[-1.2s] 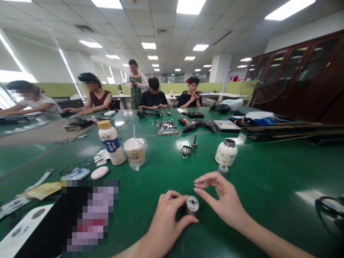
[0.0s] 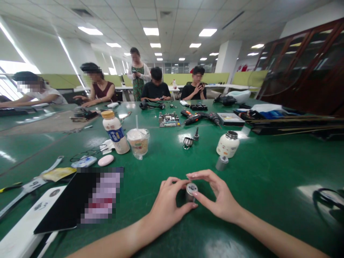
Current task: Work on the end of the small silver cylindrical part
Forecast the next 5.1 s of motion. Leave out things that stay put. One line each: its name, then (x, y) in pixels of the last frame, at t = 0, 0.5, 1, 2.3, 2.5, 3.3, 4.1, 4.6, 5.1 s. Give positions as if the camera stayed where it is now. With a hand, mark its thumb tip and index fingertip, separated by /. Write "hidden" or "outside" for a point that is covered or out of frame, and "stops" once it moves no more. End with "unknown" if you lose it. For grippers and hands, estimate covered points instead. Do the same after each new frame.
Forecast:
left hand: (193, 204)/(192, 185) (192, 188)/(196, 185) (177, 183)/(181, 178) (181, 181)/(180, 167) (181, 185)/(179, 167) (191, 189)/(198, 175) (181, 183)/(179, 167) (194, 189)/(192, 173) (192, 189)/(193, 181)
right hand: (195, 192)/(192, 178) (188, 199)/(185, 189) (188, 201)/(185, 187) (187, 200)/(185, 188) (187, 201)/(186, 186) (188, 198)/(190, 190) stops

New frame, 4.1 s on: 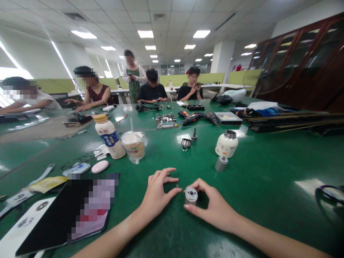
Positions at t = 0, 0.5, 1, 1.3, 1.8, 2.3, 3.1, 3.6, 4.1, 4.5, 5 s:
left hand: (180, 188)/(177, 171) (194, 193)/(190, 176) (192, 194)/(192, 185) (190, 187)/(193, 187) (178, 186)/(179, 183) (193, 193)/(197, 192) (186, 182)/(190, 182) (178, 185)/(180, 182) (191, 193)/(197, 190) (192, 189)/(194, 189) (178, 189)/(178, 183)

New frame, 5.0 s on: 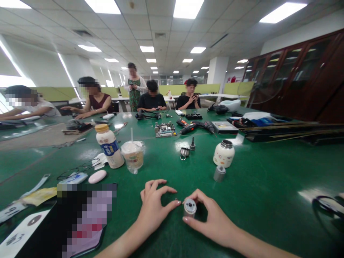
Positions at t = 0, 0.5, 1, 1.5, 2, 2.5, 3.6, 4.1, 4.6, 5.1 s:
left hand: (177, 201)/(177, 194) (191, 204)/(195, 204) (190, 200)/(191, 199) (176, 201)/(174, 193) (191, 202)/(194, 199) (191, 205)/(191, 201) (190, 201)/(192, 200) (190, 203)/(195, 204) (191, 205)/(191, 204) (192, 205)/(191, 203)

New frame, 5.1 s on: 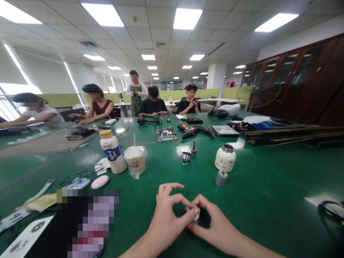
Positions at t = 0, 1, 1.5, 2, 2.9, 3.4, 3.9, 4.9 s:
left hand: (195, 210)/(194, 209) (191, 205)/(192, 203) (193, 211)/(198, 205) (195, 213)/(195, 205) (178, 205)/(181, 200) (194, 208)/(197, 207) (191, 210)/(198, 206) (179, 197)/(182, 197)

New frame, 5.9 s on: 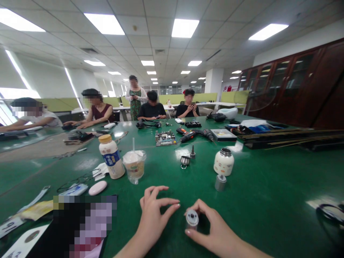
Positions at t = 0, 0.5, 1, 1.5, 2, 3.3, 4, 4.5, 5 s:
left hand: (177, 204)/(180, 202) (188, 208)/(191, 207) (191, 215)/(196, 213) (191, 210)/(193, 210) (176, 212)/(176, 204) (184, 204)/(188, 203) (182, 205)/(183, 204) (190, 216)/(196, 200) (181, 204)/(178, 189)

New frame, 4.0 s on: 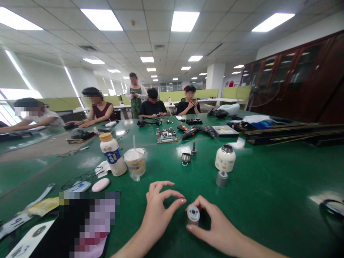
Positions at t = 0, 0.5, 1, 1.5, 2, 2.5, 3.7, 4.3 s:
left hand: (183, 201)/(184, 200) (191, 211)/(197, 196) (182, 200)/(179, 186) (182, 202)/(179, 187) (194, 211)/(195, 201) (191, 211)/(191, 191) (184, 200)/(179, 185) (189, 214)/(194, 191)

